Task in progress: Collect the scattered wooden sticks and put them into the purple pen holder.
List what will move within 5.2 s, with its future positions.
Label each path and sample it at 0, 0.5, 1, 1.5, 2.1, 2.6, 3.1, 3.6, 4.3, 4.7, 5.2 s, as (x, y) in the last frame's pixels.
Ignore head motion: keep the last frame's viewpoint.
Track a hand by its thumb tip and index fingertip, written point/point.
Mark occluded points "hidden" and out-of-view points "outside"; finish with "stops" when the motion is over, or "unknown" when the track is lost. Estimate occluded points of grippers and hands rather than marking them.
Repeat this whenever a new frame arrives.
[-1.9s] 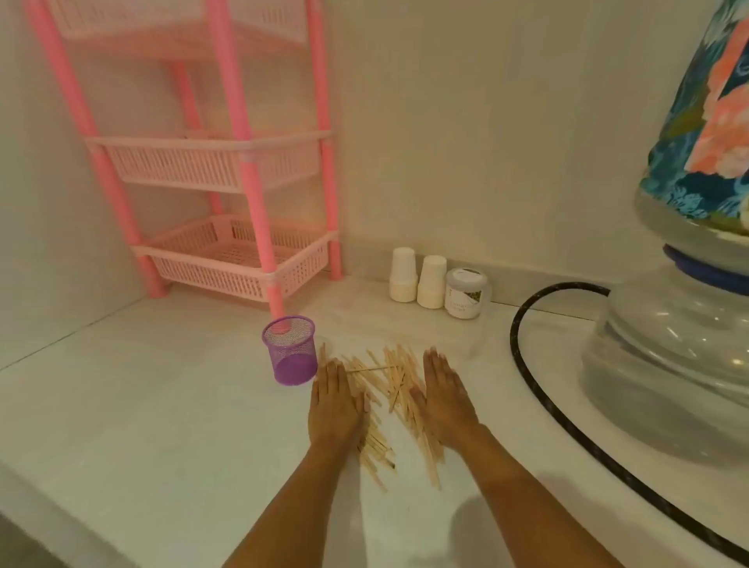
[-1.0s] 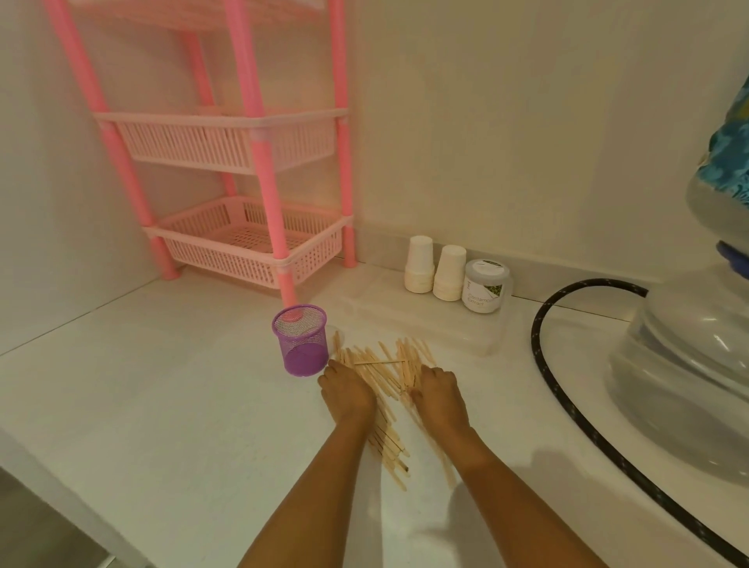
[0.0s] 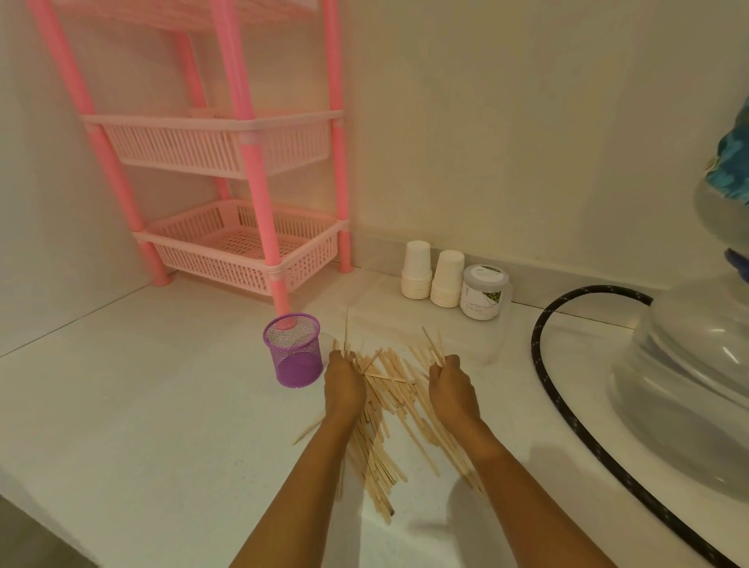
bunch of wooden sticks: (346, 357) (356, 324) (357, 325) (368, 364) (378, 346) (366, 345) (369, 348) (359, 337) (300, 310) (299, 339) (299, 339)
bunch of wooden sticks: (438, 357) (440, 324) (443, 325) (429, 370) hidden hidden hidden hidden hidden hidden hidden
left hand: (345, 365)/(343, 358) (357, 325)/(370, 327) (361, 331)/(376, 330) (366, 350)/(382, 349) (371, 314)/(378, 323) (349, 318)/(353, 306) (360, 319)/(375, 322) (351, 314)/(360, 314) (301, 298)/(305, 300) (360, 320)/(359, 310) (359, 378)/(348, 367)
right hand: (440, 363)/(444, 369) (434, 319)/(442, 352) (430, 333)/(422, 347) (421, 373)/(411, 377) (374, 349)/(378, 331) (380, 354)/(379, 326) (381, 361)/(367, 356) (366, 362)/(366, 338) (428, 374)/(412, 357) (411, 392)/(439, 381) (439, 410)/(427, 399)

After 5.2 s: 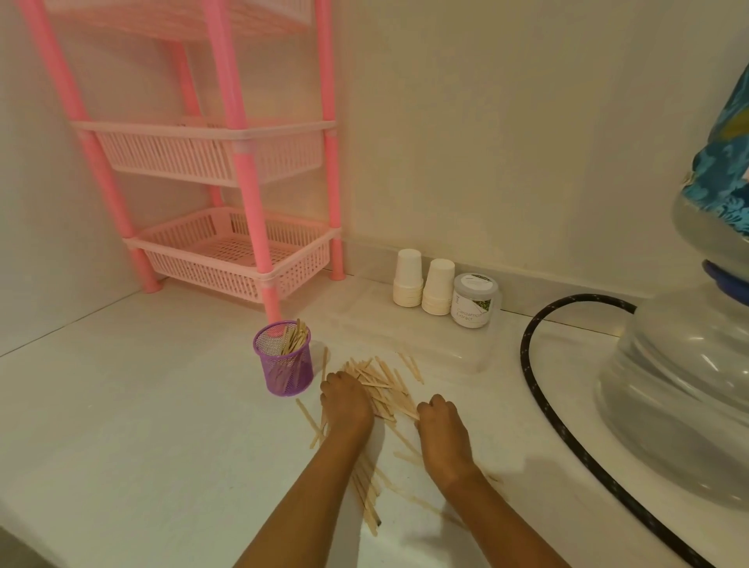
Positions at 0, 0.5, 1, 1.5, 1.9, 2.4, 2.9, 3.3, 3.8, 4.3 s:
bunch of wooden sticks: (355, 404) (349, 384) (341, 328) (255, 262) (289, 326) hidden hidden hidden hidden hidden
bunch of wooden sticks: (424, 422) (428, 406) (429, 386) (431, 381) (427, 360) (405, 328) (373, 345) (282, 295) (286, 329) hidden
left hand: (350, 385)/(339, 375) (346, 383)/(345, 379) (333, 344)/(341, 328) (261, 273)/(272, 270) (285, 298)/(279, 289) (412, 332)/(417, 321) (375, 339)/(389, 335) (274, 282)/(292, 278) (285, 320)/(275, 313) (363, 364)/(359, 348)
right hand: (429, 418)/(418, 406) (433, 416)/(423, 403) (433, 387)/(436, 379) (435, 386)/(435, 381) (431, 368)/(425, 367) (406, 347)/(393, 353) (388, 369)/(392, 337) (428, 392)/(413, 370) (439, 407)/(429, 366) (399, 393)/(407, 369)

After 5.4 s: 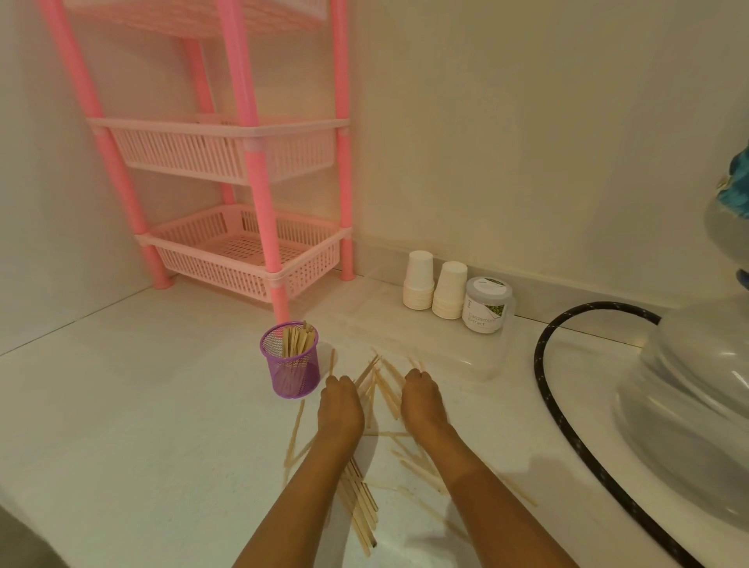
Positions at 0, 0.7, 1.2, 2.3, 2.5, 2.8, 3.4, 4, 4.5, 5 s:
bunch of wooden sticks: (349, 386) (349, 337) (348, 356) (367, 351) (366, 358) (352, 363) (364, 377) (277, 293) (296, 322) hidden
bunch of wooden sticks: (412, 382) (421, 342) (424, 365) hidden hidden hidden hidden hidden hidden hidden
left hand: (341, 392)/(345, 388) (351, 345)/(363, 351) (346, 365)/(356, 352) (391, 346)/(389, 345) (372, 346)/(381, 353) (341, 344)/(359, 349) (370, 370)/(378, 382) (278, 275)/(288, 280) (297, 307)/(302, 304) (378, 389)/(362, 367)
right hand: (416, 391)/(412, 380) (418, 348)/(407, 357) (419, 378)/(411, 384) (377, 371)/(372, 351) (374, 378)/(373, 354) (379, 387)/(370, 364) (420, 394)/(401, 379) (433, 401)/(412, 387) (441, 401)/(417, 386) (420, 413)/(429, 394)

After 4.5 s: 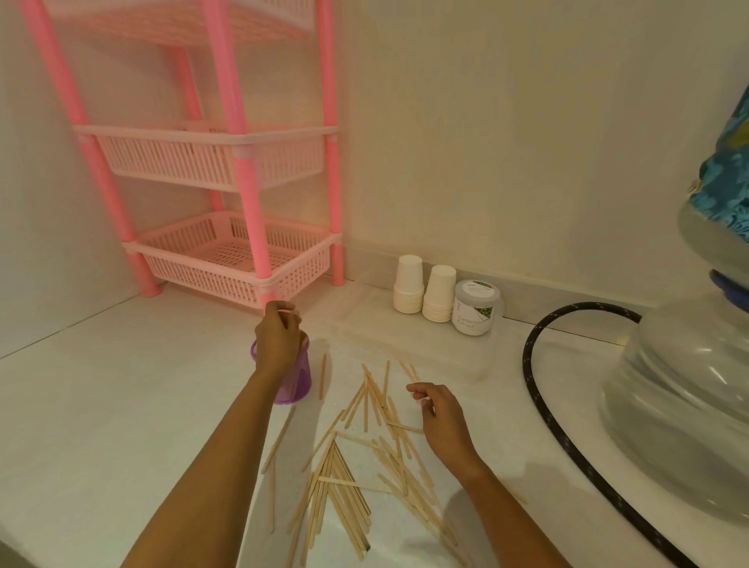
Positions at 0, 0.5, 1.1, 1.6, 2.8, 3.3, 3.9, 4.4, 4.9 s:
bunch of wooden sticks: hidden hidden hidden hidden (353, 423) (350, 377) (273, 304) hidden hidden
bunch of wooden sticks: hidden hidden hidden hidden (421, 442) (431, 386) (438, 357) (424, 354) (425, 353)
left hand: (288, 313)/(293, 309) (369, 392)/(353, 372) (339, 399)/(336, 387) (336, 418)/(301, 403) (350, 423)/(356, 419) (342, 386)/(361, 371) (267, 300)/(285, 295) (364, 337)/(362, 322) (412, 378)/(420, 398)
right hand: (432, 403)/(409, 389) (412, 415)/(420, 396) (323, 541)/(311, 518) (390, 439)/(389, 406) (433, 447)/(412, 425) (434, 390)/(425, 394) (439, 367)/(426, 375) (427, 333)/(414, 339) (427, 340)/(413, 345)

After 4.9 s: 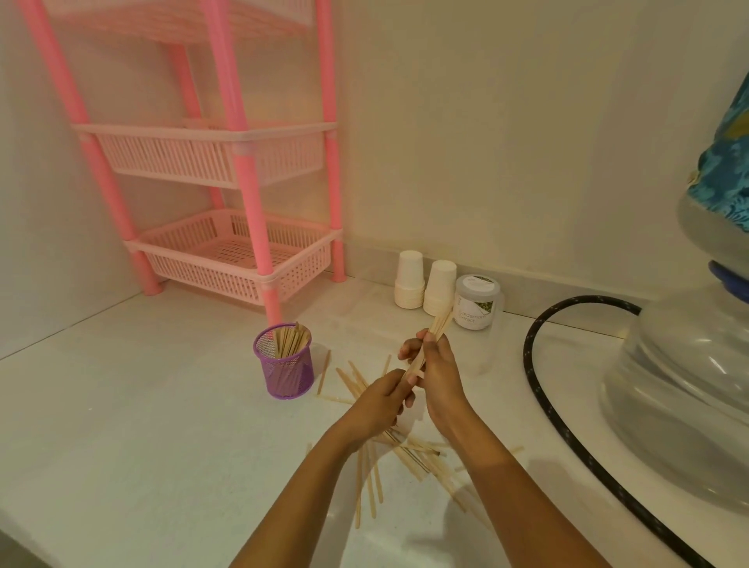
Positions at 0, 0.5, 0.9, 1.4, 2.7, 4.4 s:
bunch of wooden sticks: (426, 347) (351, 310) (278, 280) (356, 305) (284, 330) hidden
left hand: (414, 371)/(421, 391) (348, 330)/(366, 335) (280, 291)/(298, 291) (347, 320)/(365, 328) (279, 306)/(284, 298) (365, 387)/(367, 380)
right hand: (428, 333)/(415, 339) (422, 338)/(412, 329) (425, 366)/(414, 356) (373, 291)/(384, 263) (425, 345)/(405, 330) (433, 485)/(423, 461)

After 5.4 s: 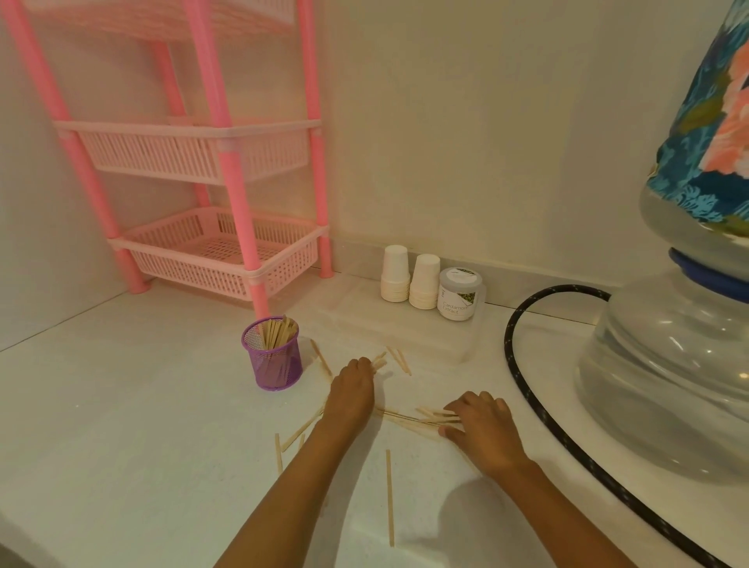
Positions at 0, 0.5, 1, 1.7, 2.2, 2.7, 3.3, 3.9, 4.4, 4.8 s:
bunch of wooden sticks: (369, 375) (385, 403) (392, 402) (394, 350) (386, 340) (371, 357) (375, 359) (261, 298) (257, 289) (279, 337)
bunch of wooden sticks: (442, 418) (443, 418) (444, 405) (447, 350) hidden hidden hidden hidden hidden hidden
left hand: (365, 369)/(369, 366) (394, 411)/(389, 398) (388, 400)/(388, 399) (388, 356)/(404, 353) (391, 337)/(411, 331) (372, 341)/(384, 333) (372, 343)/(382, 334) (258, 296)/(279, 301) (259, 284)/(268, 285) (282, 299)/(274, 284)
right hand: (437, 418)/(441, 401) (465, 462)/(456, 441) (463, 413)/(449, 400) (443, 359)/(429, 363) (406, 326)/(397, 342) (383, 333)/(370, 353) (398, 353)/(374, 358) (424, 397)/(413, 379) (432, 401)/(414, 383) (423, 386)/(409, 376)

